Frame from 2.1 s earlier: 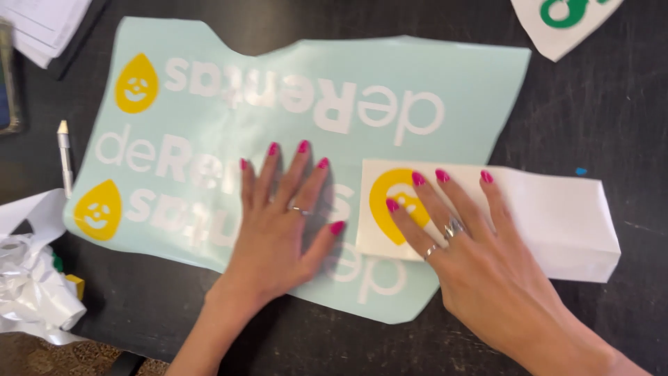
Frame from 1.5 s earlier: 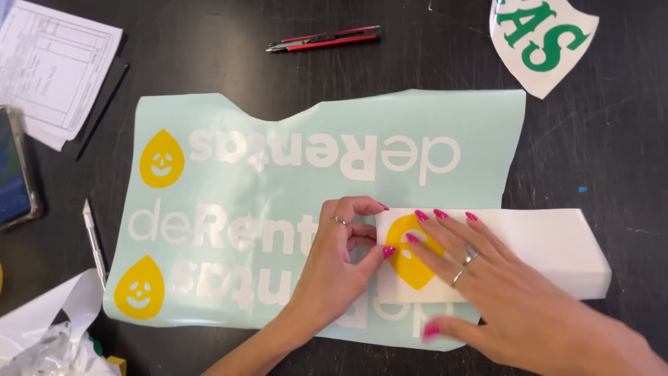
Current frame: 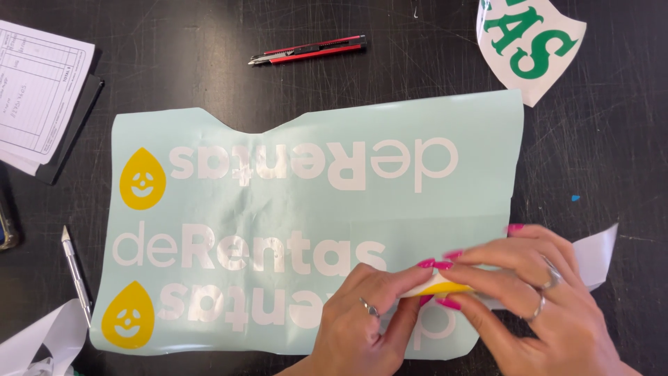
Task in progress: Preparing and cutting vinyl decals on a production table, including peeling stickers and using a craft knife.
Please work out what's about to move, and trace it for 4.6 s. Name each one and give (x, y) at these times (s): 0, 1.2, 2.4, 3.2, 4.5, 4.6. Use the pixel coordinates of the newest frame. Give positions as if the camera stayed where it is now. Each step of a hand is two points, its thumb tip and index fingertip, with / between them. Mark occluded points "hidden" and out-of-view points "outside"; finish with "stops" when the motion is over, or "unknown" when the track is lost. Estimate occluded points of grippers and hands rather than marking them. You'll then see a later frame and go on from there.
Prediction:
white backing strip with yellow smiley drop decal: (506, 280) (502, 289) (502, 276) (507, 270) (506, 266) (500, 275)
left hand: (416, 289)/(429, 270) (413, 288)/(427, 284) (424, 299)/(431, 282) (425, 301)/(433, 286) (418, 299)/(432, 287) (424, 300)/(430, 283)
right hand: (446, 290)/(444, 271) (431, 285)/(435, 295) (440, 289)/(455, 293) (440, 290)/(453, 286) (456, 303)/(466, 297) (450, 293)/(458, 277)

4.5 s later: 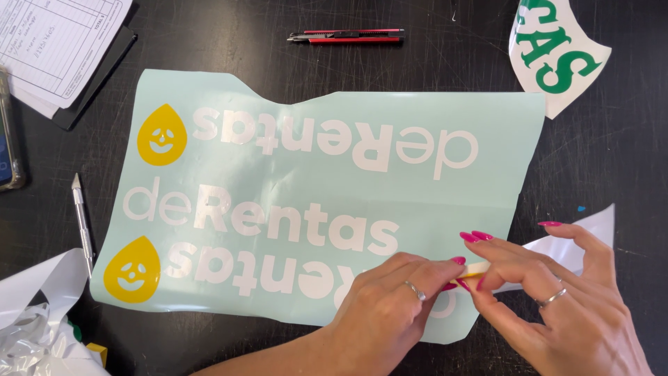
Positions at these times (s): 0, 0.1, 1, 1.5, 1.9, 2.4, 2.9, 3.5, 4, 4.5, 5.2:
white backing strip with yellow smiley drop decal: (532, 253) (527, 260) (508, 270) (463, 259) (447, 244) (460, 254) (460, 263) (457, 258) (454, 262) (444, 250) (443, 246)
red snap-off utility knife: (347, 37) (347, 37) (347, 37) (347, 37) (349, 17) (496, 221) (494, 215) (495, 214) (486, 212) (502, 225) (494, 217)
left hand: (439, 280)/(458, 267) (446, 281)/(458, 263) (440, 274)/(451, 252) (413, 228)/(401, 222) (393, 212)/(404, 206) (415, 215)/(421, 203) (415, 237)/(431, 219) (419, 231)/(423, 223) (421, 233)/(424, 221) (397, 238)/(401, 220) (396, 227)/(402, 210)
right hand: (478, 285)/(490, 279) (474, 274)/(486, 259) (482, 273)/(482, 239) (378, 31)/outside (350, 24)/(360, 18) (488, 220)/(490, 211) (490, 221)/(490, 208) (493, 216)/(491, 204) (482, 213)/(477, 205) (491, 221)/(491, 218) (487, 213)/(490, 213)

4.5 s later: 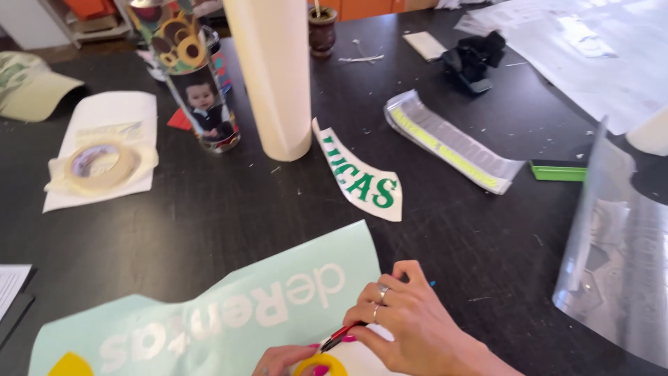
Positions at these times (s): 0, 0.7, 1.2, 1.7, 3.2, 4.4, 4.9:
white backing strip with yellow smiley drop decal: (360, 357) (358, 354) (361, 351) (350, 346) (366, 368) (357, 352) (344, 350)
red snap-off utility knife: (350, 329) (344, 325) (339, 273) (270, 227) stops
left hand: (319, 367)/(318, 348) (316, 357)/(314, 339) (312, 352)/(316, 348) (306, 350)/(305, 352) (292, 362)/(300, 329) outside/(305, 358) outside/(295, 359)
right hand: (345, 328)/(346, 325) (343, 323)/(346, 322) (340, 279)/(333, 268) (285, 220)/(268, 205) outside/(336, 351) (333, 373)/(328, 373) (338, 364)/(326, 345)

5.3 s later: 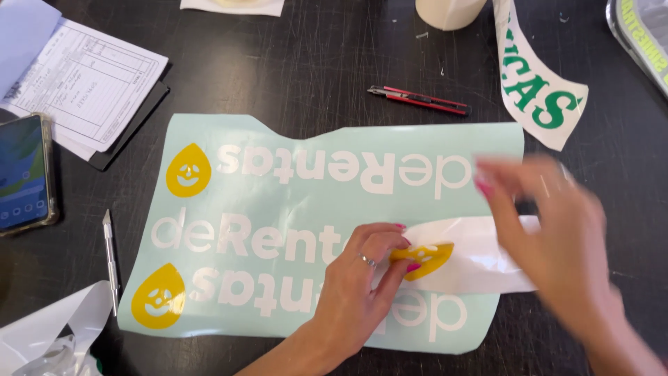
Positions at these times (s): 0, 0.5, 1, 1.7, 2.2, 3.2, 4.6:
white backing strip with yellow smiley drop decal: (470, 255) (470, 259) (470, 259) (460, 254) (461, 257) (473, 267) (509, 297)
red snap-off utility knife: (419, 100) (421, 76) (462, 208) (449, 216) (449, 219) (495, 100) (495, 100)
left hand: (406, 258)/(404, 246) (399, 255)/(399, 248) (397, 254)/(399, 248) (390, 252)/(399, 248) (388, 254)/(400, 246) (399, 254)/(403, 252) (424, 265)/(416, 254)
right hand: (484, 185)/(481, 165) (420, 89)/(434, 78) (485, 207)/(465, 200) (465, 209)/(450, 205) (463, 210)/(449, 207) (473, 218)/(463, 183) (444, 279)/(449, 269)

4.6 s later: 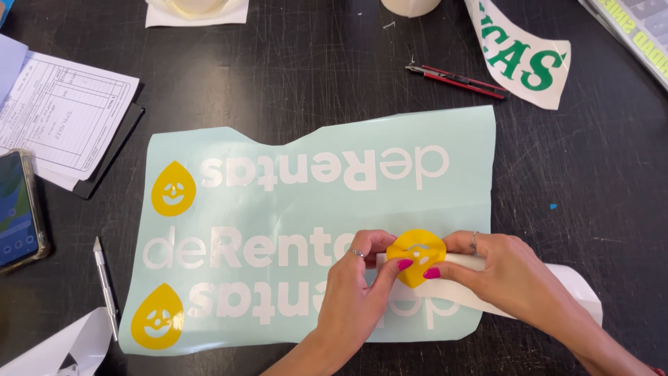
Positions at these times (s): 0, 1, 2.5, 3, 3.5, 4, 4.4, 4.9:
white backing strip with yellow smiley drop decal: (491, 280) (513, 300) (539, 218) (478, 245) (486, 221) (486, 209) (480, 245) (460, 260)
left hand: (405, 258)/(397, 247) (423, 289)/(384, 221) (393, 280)/(366, 214) (390, 278)/(357, 211) (390, 280)/(351, 211) (386, 278)/(352, 211) (392, 277)/(353, 210) (401, 287)/(361, 210)
right hand: (428, 269)/(434, 258) (458, 279)/(465, 284) (513, 187)/(520, 190) (432, 224)/(449, 238) (442, 195)/(464, 196) (456, 189)/(464, 185) (441, 220)/(449, 228) (420, 237)/(430, 253)

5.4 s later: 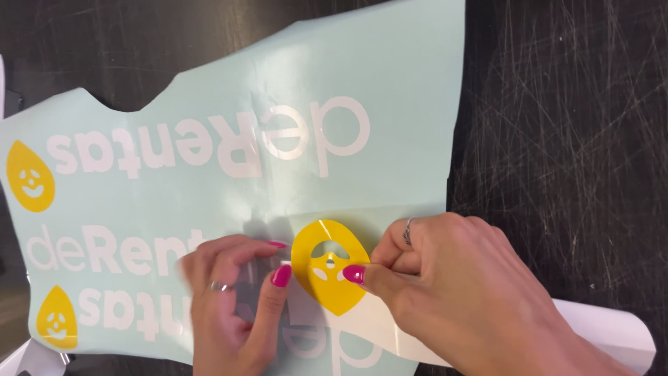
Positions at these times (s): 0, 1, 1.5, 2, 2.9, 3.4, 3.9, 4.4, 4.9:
white backing strip with yellow smiley drop decal: (459, 329) (390, 279) (350, 284) (334, 304) (469, 241) (458, 296) (446, 306) (483, 295) (478, 297)
left hand: (281, 271)/(280, 252) (308, 257)/(301, 275) (288, 285)/(267, 291) (286, 319)/(273, 313) outside outside/(340, 368) (294, 278)/(287, 244) (321, 244)/(317, 258) (316, 243)/(310, 261)
right hand: (365, 271)/(383, 304) (390, 283)/(403, 283) (372, 297)/(378, 285) (366, 323)/(375, 315) (385, 217)/(408, 210) (391, 240)/(400, 241) (390, 262)/(400, 282) (402, 249)/(415, 264) (399, 254)/(412, 271)

